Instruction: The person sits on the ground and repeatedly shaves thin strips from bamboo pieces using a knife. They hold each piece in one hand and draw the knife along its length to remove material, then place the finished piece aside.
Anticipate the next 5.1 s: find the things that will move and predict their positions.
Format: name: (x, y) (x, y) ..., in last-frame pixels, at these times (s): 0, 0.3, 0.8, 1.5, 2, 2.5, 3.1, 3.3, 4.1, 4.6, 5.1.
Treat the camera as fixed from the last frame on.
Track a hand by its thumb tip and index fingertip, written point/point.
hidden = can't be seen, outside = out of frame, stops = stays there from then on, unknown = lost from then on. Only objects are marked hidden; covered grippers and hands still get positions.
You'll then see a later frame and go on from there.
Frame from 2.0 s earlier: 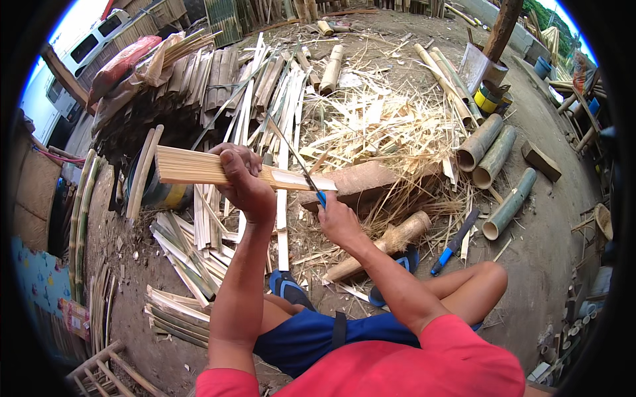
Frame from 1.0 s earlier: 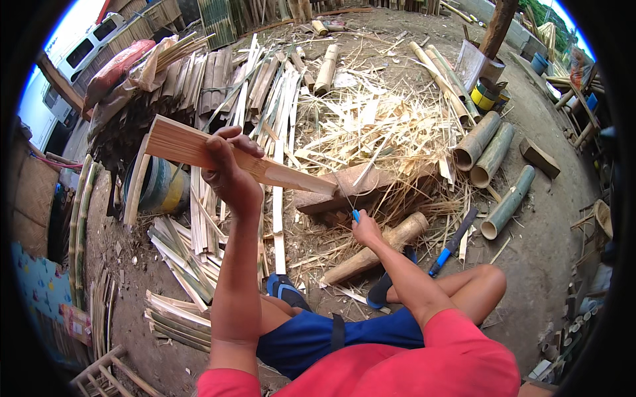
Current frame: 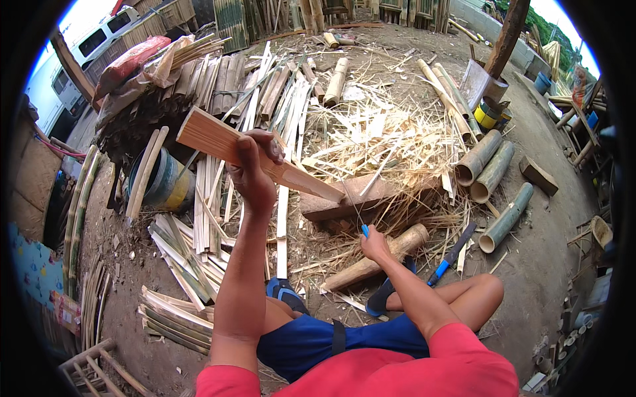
long knife with blue handle: (356, 211) (298, 172) (336, 198) (326, 179) (315, 172) (346, 213) (267, 245) (254, 256) (304, 235) (321, 232) (323, 230)
bamboo slat: (268, 167) (269, 164) (264, 168) (281, 144) (273, 142) (235, 139) (201, 295) (191, 314) stops
left hand: (241, 142)/(265, 140) (265, 140)/(265, 143) (252, 143)/(254, 148) (279, 137)/(279, 136) (272, 125)/(261, 126) (269, 147)/(265, 152) (218, 289)/(211, 298) (201, 309)/(195, 317) (266, 255)/(258, 245) (265, 244)/(261, 242) (272, 246)/(267, 240)
right hand: (359, 233)/(366, 229) (327, 226)/(333, 211) (348, 232)/(353, 227) (341, 229)/(348, 225) (332, 226)/(340, 222) (353, 246)/(359, 244) (302, 266)/(307, 260) (290, 272)/(295, 266) (330, 263)/(336, 262) (342, 264)/(346, 263) (342, 262)/(347, 262)

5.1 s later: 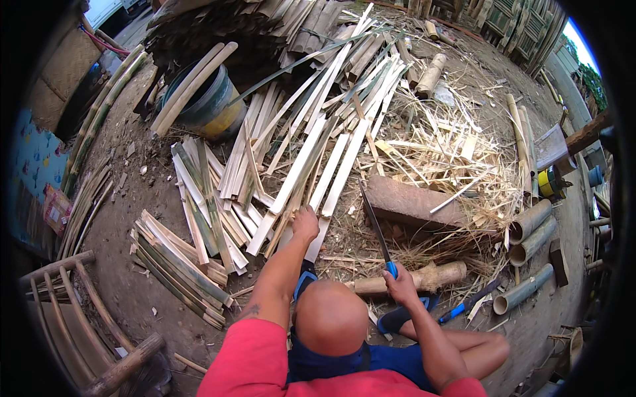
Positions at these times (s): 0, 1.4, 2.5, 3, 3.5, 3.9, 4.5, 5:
long knife with blue handle: (378, 230) (424, 239) (446, 205) (447, 146) (488, 104) (420, 172) (414, 126) (385, 185)
bamboo slat: (320, 194) (390, 141) (447, 175) (450, 166) (436, 150) (441, 148) (413, 140) (378, 153)
left hand: (311, 221)/(307, 211) (438, 85)/(402, 32) (536, 154)/(539, 123) (534, 145)/(533, 111) (513, 104)/(508, 75) (523, 112)/(519, 80) (483, 90)/(454, 51) (414, 89)/(353, 32)
right hand: (384, 272)/(387, 274) (410, 289)/(417, 276) (445, 256)/(454, 244) (445, 238)/(453, 227) (473, 212)/(479, 202) (424, 223)/(431, 220) (414, 214)/(420, 210) (402, 240)/(410, 230)

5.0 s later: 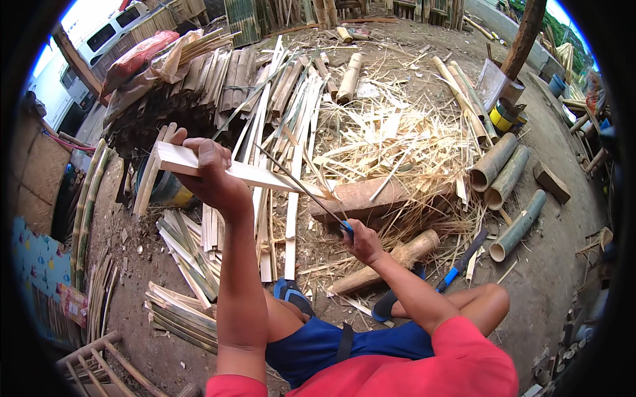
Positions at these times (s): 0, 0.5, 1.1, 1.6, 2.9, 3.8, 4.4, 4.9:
long knife with blue handle: (310, 194) (356, 221) (322, 194) (351, 203) (328, 191) (321, 200) (340, 203) (355, 212)
bamboo slat: (253, 176) (262, 174) (261, 188) (256, 184) (259, 181) (265, 174) (266, 173) (262, 151)
left hand: (205, 145)/(183, 128) (204, 139)/(216, 122) (199, 152)/(214, 148) (199, 155)/(217, 148) (198, 146)/(219, 146) (234, 147)/(226, 143) (251, 154)/(249, 156) (290, 165)/(287, 159)
right hand: (344, 232)/(348, 221) (372, 254)/(375, 248) (332, 233)/(340, 237) (362, 231)/(366, 242) (357, 236)/(359, 243) (340, 243)/(345, 248) (354, 237)/(359, 248) (370, 240)/(370, 255)

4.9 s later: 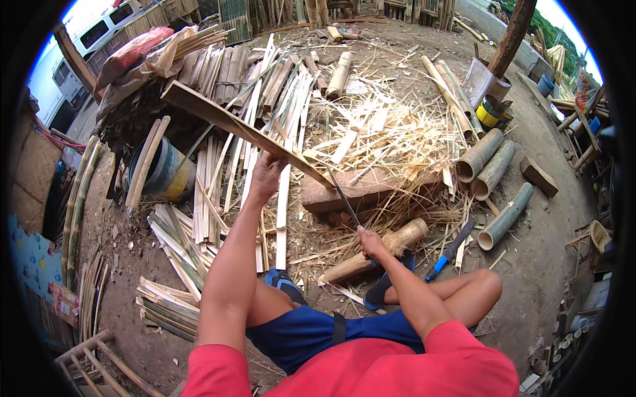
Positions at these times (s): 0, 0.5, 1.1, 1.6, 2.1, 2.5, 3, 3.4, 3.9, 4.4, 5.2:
long knife with blue handle: (345, 200) (421, 190) (329, 184) (311, 181) (315, 171) (286, 154) (284, 166) (345, 207) (327, 197) (329, 194) (344, 207)
bamboo slat: (256, 137) (262, 93) (274, 157) (271, 169) (263, 164) (259, 163) (259, 167) (257, 154) (258, 163) (260, 161) (251, 161)
left hand: (283, 150)/(281, 146) (263, 133)/(256, 131) (244, 122)/(245, 109) (252, 139)/(257, 152) (244, 137)/(250, 144) (237, 135)/(244, 144) (225, 139)/(235, 142) (210, 124)/(215, 108) (201, 136)/(228, 135) (208, 135)/(238, 138) (181, 146)/(223, 121)
right hand: (359, 227)/(360, 242) (415, 210)/(411, 223) (344, 232)/(349, 221) (330, 216)/(338, 208) (325, 211)/(332, 201) (317, 217)/(322, 206) (322, 225)/(326, 214) (352, 239)/(357, 238) (330, 220)/(335, 226) (342, 227)/(346, 236) (348, 231)/(353, 238)

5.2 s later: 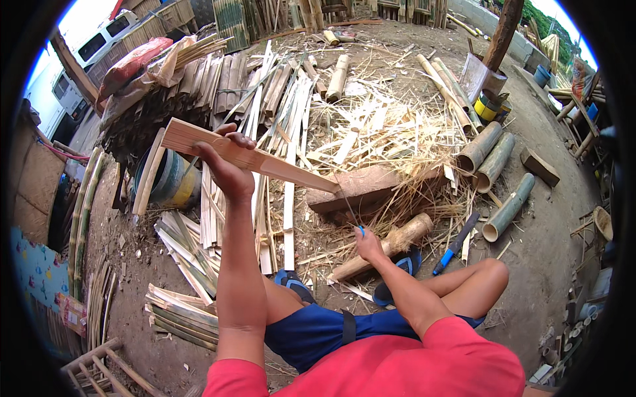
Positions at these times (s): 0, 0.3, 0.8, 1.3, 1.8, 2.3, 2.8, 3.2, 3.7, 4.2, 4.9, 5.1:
long knife with blue handle: (349, 205) (323, 177) (341, 196) (346, 200) (309, 206) (262, 252) (276, 238) (318, 219) (322, 205) (356, 202) (357, 176) (338, 107)
bamboo slat: (258, 161) (261, 147) (269, 141) (266, 144) (175, 182) (191, 310) (177, 325) stops
bamboo slat: (289, 203) (289, 203) (289, 203) (289, 203) (289, 203) (289, 203) (289, 203) (289, 203) (278, 199) (272, 122) (310, 138) (313, 144)
left hand: (191, 148)/(230, 123) (245, 134)/(237, 108) (263, 129)/(257, 128) (263, 138)/(258, 136) (219, 195)/(211, 197) (223, 310)/(219, 319) (244, 268)/(239, 266) (298, 231)/(289, 221) (281, 212)/(277, 215) (276, 92)/(259, 89) (294, 67)/(285, 51) (301, 84)/(290, 65)
right hand: (354, 228)/(359, 235) (346, 218)/(349, 229) (350, 216)/(356, 227) (349, 216)/(354, 227) (331, 232)/(339, 239) (290, 258)/(302, 256) (304, 253)/(316, 254) (341, 246)/(350, 253) (343, 236)/(349, 245) (365, 245)/(369, 248) (376, 229)/(377, 213) (373, 212)/(378, 186)

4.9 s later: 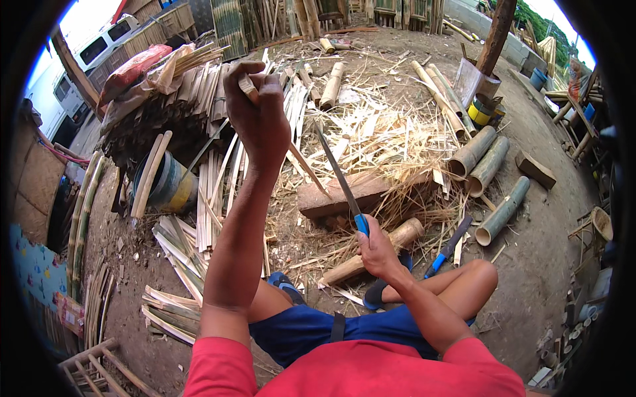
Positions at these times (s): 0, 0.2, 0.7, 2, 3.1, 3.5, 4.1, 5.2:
long knife with blue handle: (342, 181) (317, 114) (319, 177) (323, 170) (307, 120) (322, 174) (316, 182) (314, 173)
bamboo slat: (288, 144) (289, 150) (292, 151) (298, 146) (280, 144) (286, 132) (254, 148) (264, 152)
left hand: (270, 80)/(263, 65) (276, 95)/(266, 78) (273, 104)/(265, 94) (281, 92)/(274, 84) (262, 99)/(255, 93) (276, 89)/(268, 81) (209, 110)/(200, 104) (218, 128)/(246, 129)
right hand: (361, 232)/(362, 216) (351, 214)/(355, 189) (335, 200)/(342, 189) (335, 200)/(343, 195) (332, 177)/(336, 171) (336, 201)/(342, 196) (335, 218)/(340, 211) (342, 217)/(346, 226)

